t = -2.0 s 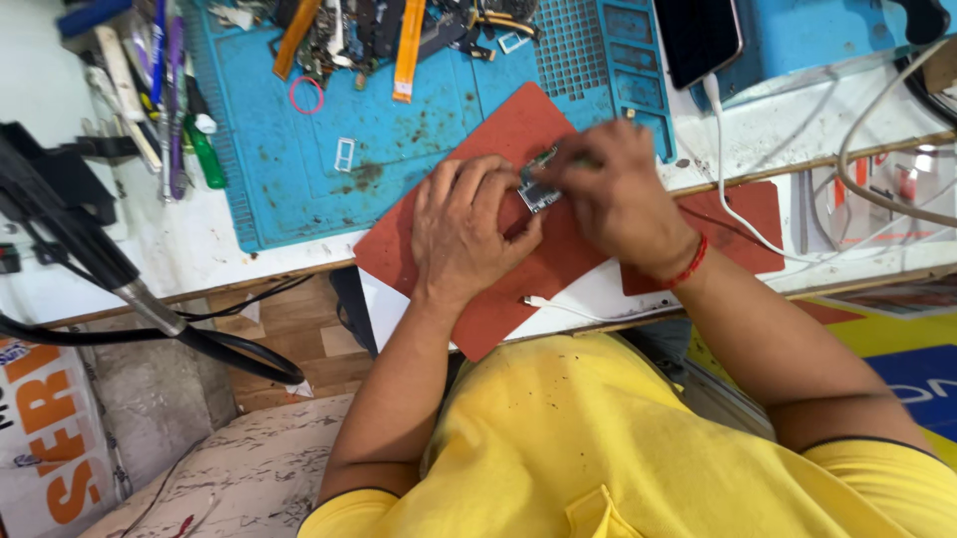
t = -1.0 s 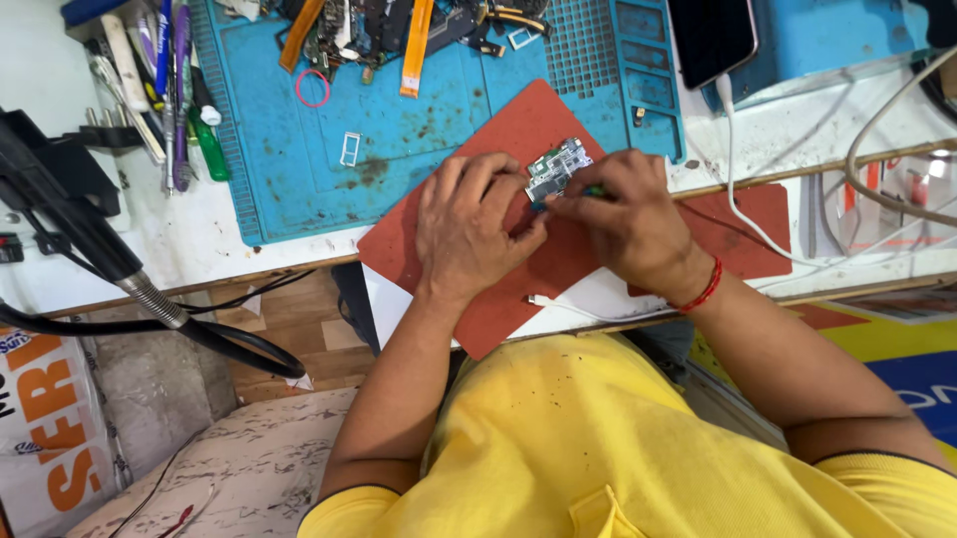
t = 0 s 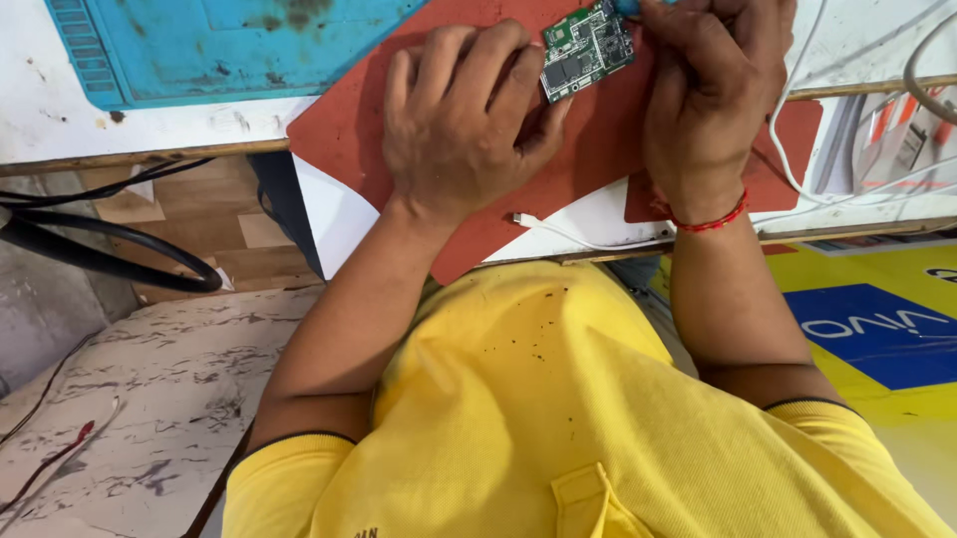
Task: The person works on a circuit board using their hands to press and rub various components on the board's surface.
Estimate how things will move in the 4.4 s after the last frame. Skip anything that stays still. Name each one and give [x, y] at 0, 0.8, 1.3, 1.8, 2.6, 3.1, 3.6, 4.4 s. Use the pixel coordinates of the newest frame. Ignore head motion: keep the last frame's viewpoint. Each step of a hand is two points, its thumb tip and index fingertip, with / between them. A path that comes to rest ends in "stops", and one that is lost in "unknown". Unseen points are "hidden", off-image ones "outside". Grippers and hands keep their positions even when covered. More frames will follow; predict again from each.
small green circuit board: [585, 49] [589, 46] [604, 38] [599, 42] [583, 35] [579, 40] [574, 36] [571, 34]
small green and blue brush: [634, 6] [638, 55] [640, 56] [630, 64] [636, 17] outside [663, 17] [646, 40]
left hand: [547, 105]/[534, 56] [571, 92]/[553, 48] [576, 90]/[564, 42] [575, 95]/[561, 47] [557, 90]/[541, 40] [554, 88]/[529, 50] [547, 90]/[527, 32] [543, 86]/[527, 26]
right hand: [664, 59]/[627, 30] [616, 102]/[593, 70] [622, 108]/[606, 80] [612, 116]/[594, 89] [623, 47]/[593, 27] [624, 36]/[579, 13] [635, 57]/[603, 27] [639, 55]/[605, 25]

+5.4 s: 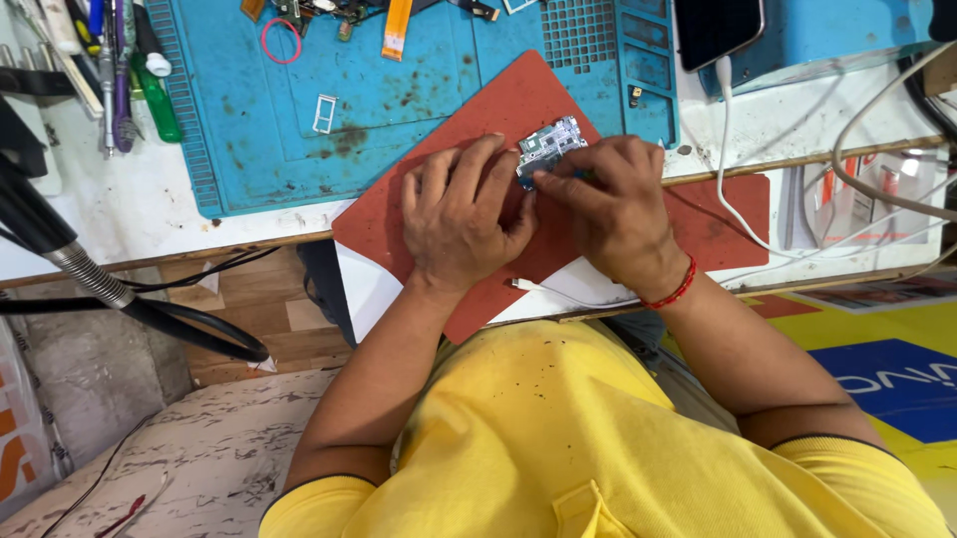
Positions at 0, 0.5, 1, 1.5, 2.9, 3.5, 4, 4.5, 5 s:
small green and blue brush: [556, 175] [556, 172] [559, 140] [574, 170] [574, 171] [601, 151] [596, 141] [599, 152] [558, 184]
left hand: [528, 188]/[510, 151] [524, 190]/[508, 150] [529, 189]/[504, 170] [535, 189]/[513, 150] [536, 194]/[518, 159] stops
right hand: [578, 182]/[543, 167] [571, 174]/[538, 163] [571, 157]/[534, 143] [592, 180]/[554, 164] [592, 180]/[550, 168] [597, 170]/[564, 151] [596, 155]/[567, 139] [598, 163]/[570, 153] [585, 189]/[570, 185]

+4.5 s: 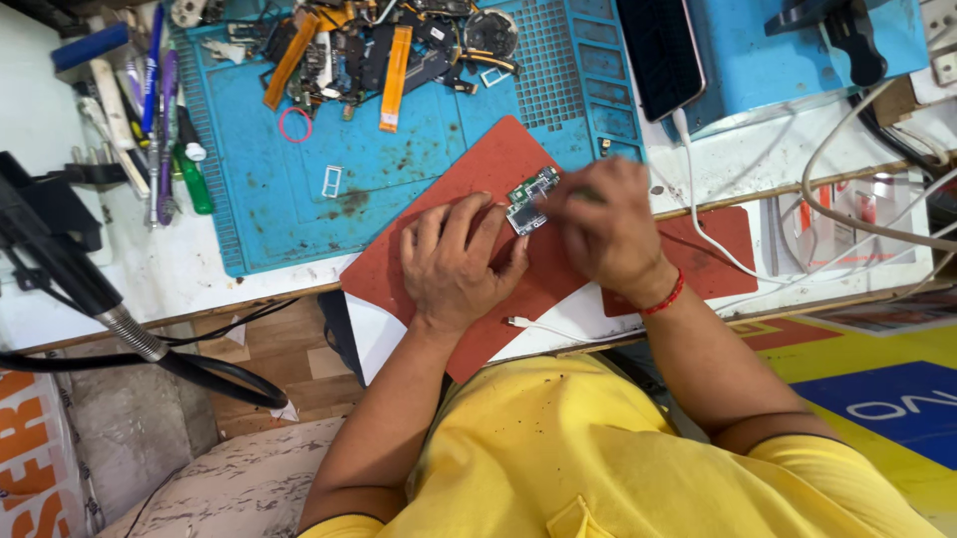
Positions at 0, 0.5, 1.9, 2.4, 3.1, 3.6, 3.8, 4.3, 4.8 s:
small green and blue brush: [571, 196] [537, 225] [571, 195] [565, 205] [556, 218] [556, 202] [552, 176] [533, 184] [562, 186]
right hand: [572, 205]/[544, 198] [563, 228]/[547, 226] [585, 208]/[559, 204] [585, 218]/[565, 210] [565, 228]/[535, 221] [564, 216]/[533, 206] [578, 205]/[547, 196] [557, 208]/[526, 202] [575, 202]/[546, 198]

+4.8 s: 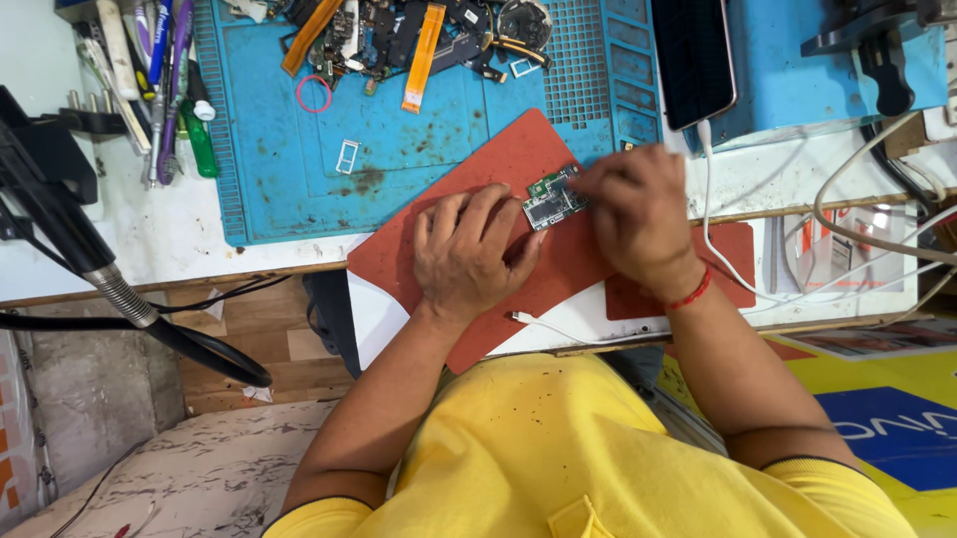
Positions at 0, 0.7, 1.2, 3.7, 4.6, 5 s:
small green and blue brush: [583, 182] [594, 190] [592, 185] [564, 201] [554, 197] [556, 175]
left hand: [537, 228]/[513, 199] [536, 228]/[515, 201] [536, 229]/[515, 202] outside [545, 235]/[516, 194] [548, 232]/[515, 204]

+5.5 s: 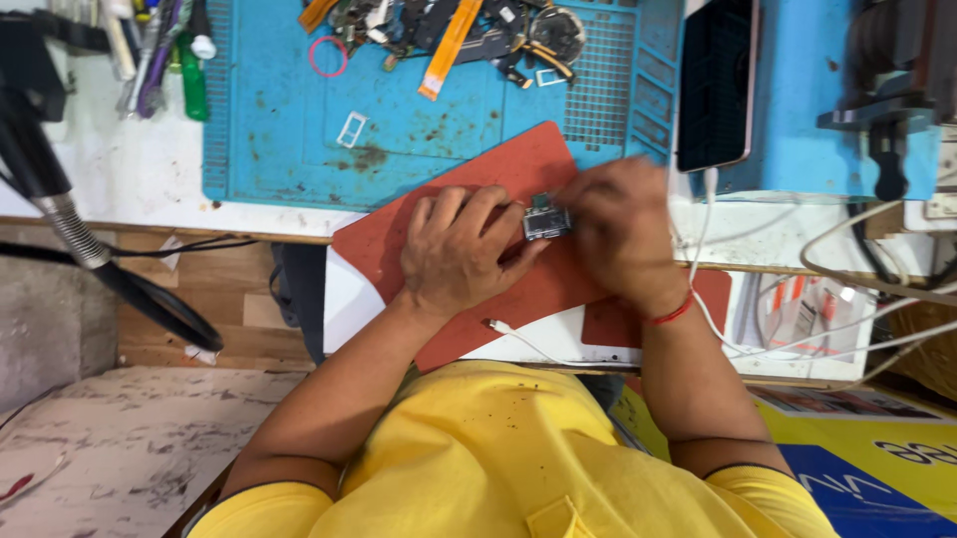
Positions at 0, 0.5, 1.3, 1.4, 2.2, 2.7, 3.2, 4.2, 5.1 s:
small green and blue brush: [553, 199] [556, 198] [561, 197] [572, 202] [603, 203] [588, 222] [590, 207] [602, 223] [577, 212]
right hand: [588, 211]/[563, 203] [604, 222]/[576, 215] [580, 211]/[554, 203] [575, 228]/[549, 223] [595, 232]/[566, 214] [595, 238]/[563, 205] [590, 218]/[562, 203] [609, 236]/[579, 225] [581, 223]/[549, 207]

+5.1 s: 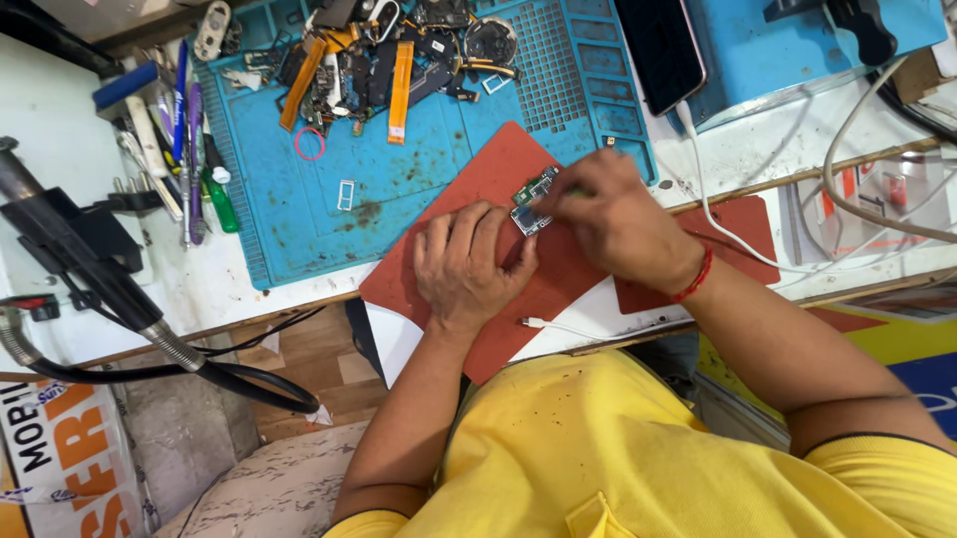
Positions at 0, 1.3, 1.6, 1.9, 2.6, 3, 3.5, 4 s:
small green circuit board: [537, 200] [531, 198] [532, 198] [520, 193] stops
small green and blue brush: [568, 196] [571, 194] [562, 188] [552, 182] [535, 209] [556, 172] [536, 165] [533, 177]
left hand: [529, 232]/[502, 207] [523, 230]/[497, 211] [519, 231]/[496, 209] [503, 230]/[485, 207] stops
right hand: [578, 204]/[540, 201] [583, 208]/[549, 201] [591, 198]/[564, 197] [584, 206]/[549, 199] [552, 201]/[531, 206] [578, 190]/[544, 190] [571, 184]/[540, 188] [564, 195]/[527, 196]

